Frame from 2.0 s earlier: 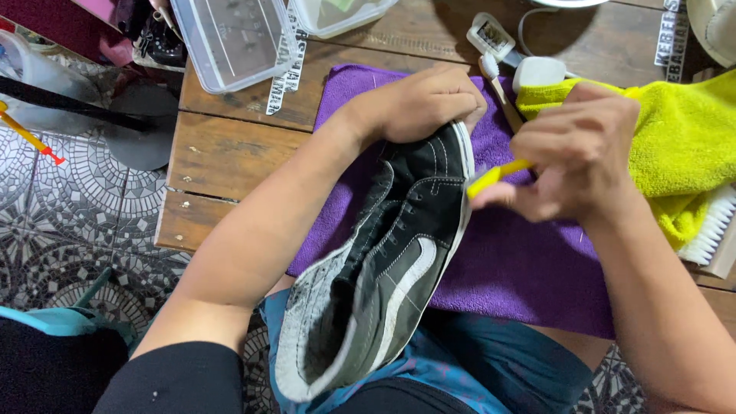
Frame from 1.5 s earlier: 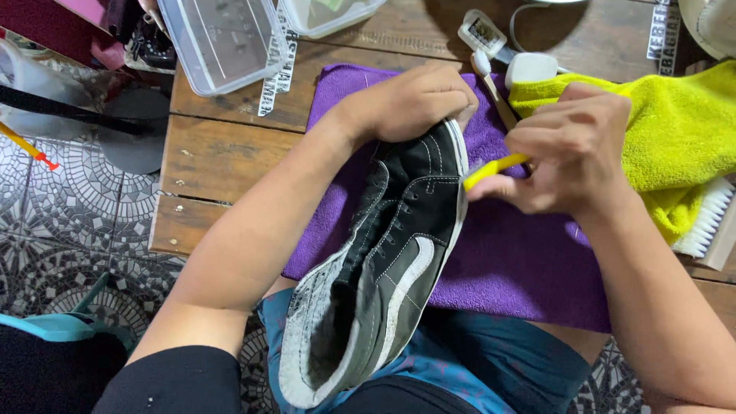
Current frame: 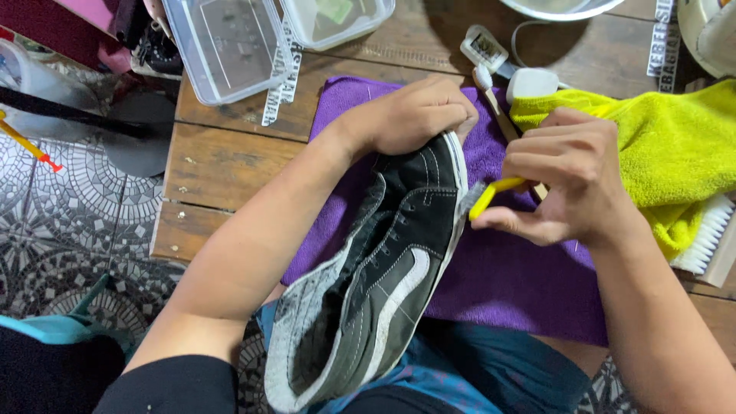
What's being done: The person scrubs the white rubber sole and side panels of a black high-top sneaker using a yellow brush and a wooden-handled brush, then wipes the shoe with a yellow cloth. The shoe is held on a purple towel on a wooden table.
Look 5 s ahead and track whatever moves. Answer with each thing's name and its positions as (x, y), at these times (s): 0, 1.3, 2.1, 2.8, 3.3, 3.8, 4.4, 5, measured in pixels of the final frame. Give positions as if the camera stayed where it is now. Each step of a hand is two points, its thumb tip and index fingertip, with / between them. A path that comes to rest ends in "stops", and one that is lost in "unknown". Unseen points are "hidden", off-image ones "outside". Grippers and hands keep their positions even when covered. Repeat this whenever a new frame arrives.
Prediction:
black high-top sneaker: (379, 265) (377, 260) (377, 260) (373, 260) (371, 239) (378, 238) (379, 242) (385, 245)
yellow brush: (511, 183) (508, 188) (500, 214) (573, 175) (482, 225) stops
yellow cloth: (665, 149) (665, 149) (665, 149) (665, 149) (647, 160) (643, 165) (631, 182) (578, 153)
left hand: (468, 121)/(444, 138) (473, 117)/(443, 136) (468, 115)/(440, 137) (461, 113)/(435, 128) (433, 76)/(412, 108) (432, 75)/(416, 111) (431, 85)/(419, 106) (434, 79)/(423, 109)
right hand: (467, 223)/(519, 192) (462, 217)/(483, 205) (459, 253)/(489, 227) (505, 198)/(537, 186) outside unknown

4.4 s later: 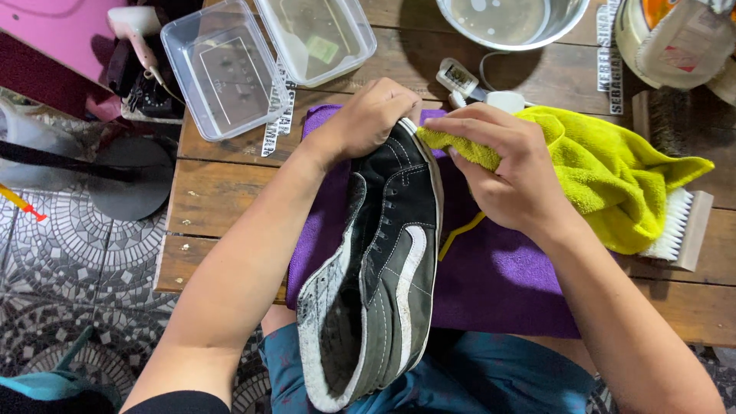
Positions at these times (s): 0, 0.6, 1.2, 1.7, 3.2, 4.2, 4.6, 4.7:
black high-top sneaker: (377, 259) (383, 261) (375, 263) (367, 258) (361, 258) (400, 255) (398, 270) (401, 271)
yellow cloth: (587, 173) (550, 157) (552, 155) (553, 153) (565, 155) (589, 154) stops
left hand: (413, 112)/(404, 131) (415, 107)/(407, 134) (413, 106)/(406, 136) (410, 106)/(400, 134) (406, 106)/(395, 134) (396, 109)/(411, 133) (397, 68)/(432, 153) (388, 62)/(436, 157)
right hand: (452, 150)/(427, 127) (448, 161)/(424, 161) (457, 188)/(434, 195) (459, 222)/(431, 230) (449, 172)/(431, 158) (632, 91)/(638, 61) (671, 79)/(661, 65) (676, 79)/(664, 66)

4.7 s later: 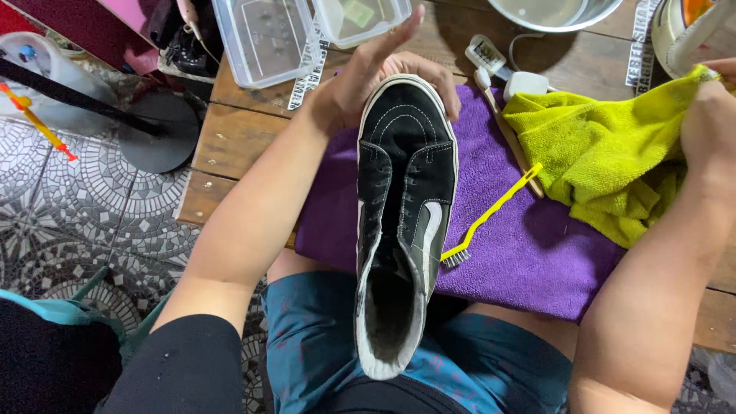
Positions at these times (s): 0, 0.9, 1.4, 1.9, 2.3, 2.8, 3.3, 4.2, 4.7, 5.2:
black high-top sneaker: (403, 221) (398, 257) (427, 281) (430, 335) (423, 358) (533, 228) (452, 152) (432, 147) (448, 109) (451, 92)
yellow brush: (492, 212) (493, 221) (481, 212) (510, 250) (552, 311) outside (627, 157) (439, 254) (460, 206) (521, 142)
yellow cloth: (604, 152) (654, 149) stops
left hand: (416, 13)/(450, 119) (350, 58)/(411, 99) (354, 53)/(424, 100) (442, 351)/(454, 195) outside/(449, 262) (510, 331)/(578, 49) (452, 255)/(443, 98) (449, 288)/(426, 153) (450, 247)/(431, 108) (435, 239)/(440, 109)
right hand: (705, 84)/(695, 70) (520, 196)/(501, 197) (441, 262)/(454, 220) (450, 296)/(483, 269) (447, 323)/(488, 298) (591, 154)/outside (516, 55)/(556, 119) (459, 197)/(467, 200) (459, 147)/(475, 158) (525, 129)/(547, 123)

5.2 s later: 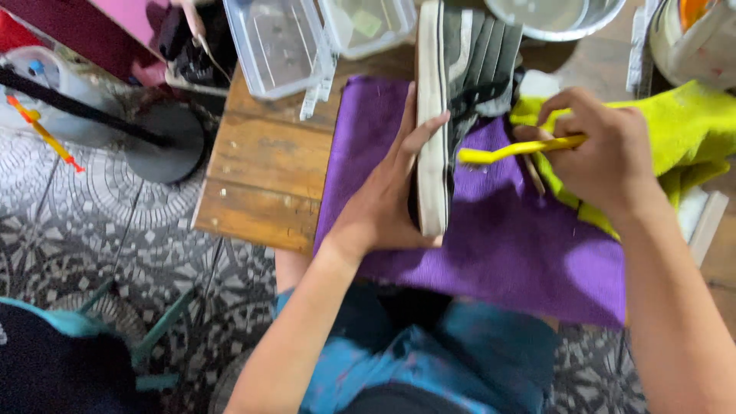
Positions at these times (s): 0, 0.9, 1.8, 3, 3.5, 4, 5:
black high-top sneaker: (454, 103) (457, 109) (450, 112) (445, 101) (442, 109) (441, 109) (437, 119)
yellow brush: (523, 148) (549, 142) (503, 174) stops
wooden toothbrush: (532, 170) (532, 170) (501, 116) (559, 23) (557, 29) (555, 36) (612, 101)
left hand: (443, 244)/(445, 119) (444, 236)/(448, 136) (449, 230)/(445, 131) (442, 217)/(435, 122) (429, 219)/(423, 117) stops
right hand: (526, 137)/(547, 130) (559, 158)/(565, 172) (509, 155)/(530, 155) (582, 48)/(578, 45) (585, 51)/(580, 48) (583, 61)/(579, 53) (622, 138)/(626, 128)

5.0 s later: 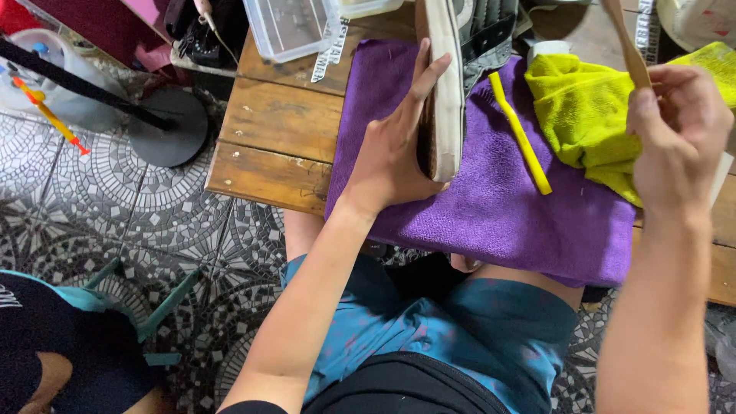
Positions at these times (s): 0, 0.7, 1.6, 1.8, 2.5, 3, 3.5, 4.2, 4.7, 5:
black high-top sneaker: (458, 63) (452, 75) (462, 42) (462, 47) (466, 53) (461, 52) (465, 53) (464, 70) (465, 64) (465, 62)
wooden toothbrush: (631, 55) (494, 190) (506, 107) (495, 103) (490, 122) (489, 98) (487, 151) (492, 186) stops
left hand: (445, 176)/(442, 62) (407, 168)/(438, 64) (437, 113)/(420, 44) (437, 109)/(427, 47) (436, 106)/(430, 49) (427, 98)/(426, 50) (431, 98)/(429, 50) (448, 119)/(422, 43) (451, 123)/(434, 47) (448, 124)/(436, 47)
right hand: (639, 92)/(644, 82) (495, 193)/(510, 195) (499, 117)/(538, 125) (488, 104)/(531, 116) (479, 114)/(530, 120) (482, 106)/(530, 108) (480, 143)/(527, 145) (474, 188)/(525, 191) (481, 185)/(525, 190) (480, 182)/(525, 187)

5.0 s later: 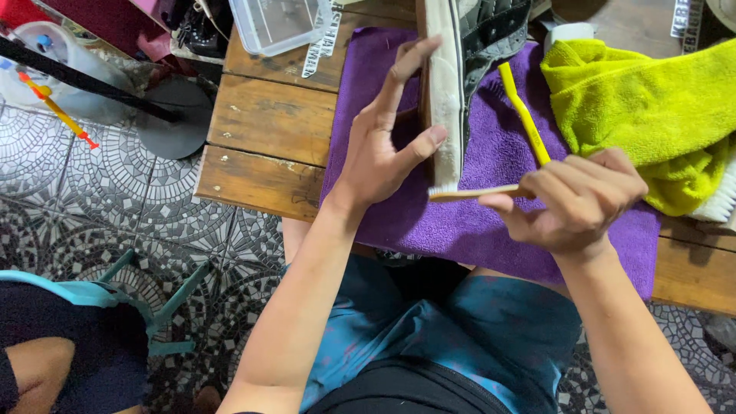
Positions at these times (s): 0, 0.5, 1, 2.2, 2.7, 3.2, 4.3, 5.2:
black high-top sneaker: (460, 60) (459, 63) (452, 65) (449, 30) (449, 12) (447, 6) (448, 16) (456, 39)
wooden toothbrush: (492, 191) (496, 189) (486, 194) (491, 137) (485, 120) (493, 97) (479, 91) (495, 94)
left hand: (441, 131)/(427, 43) (442, 133)/(432, 49) (440, 133)/(429, 50) (381, 109)/(427, 41) (376, 103)/(432, 41) (377, 98)/(430, 39) (382, 95)/(432, 42) (393, 103)/(432, 47)
right hand: (479, 193)/(532, 197) (482, 192)/(533, 198) (473, 193)/(527, 197) (485, 146)/(536, 132) (476, 129)/(534, 117) (488, 107)/(541, 114) (466, 101)/(523, 102) (477, 111)/(536, 120)

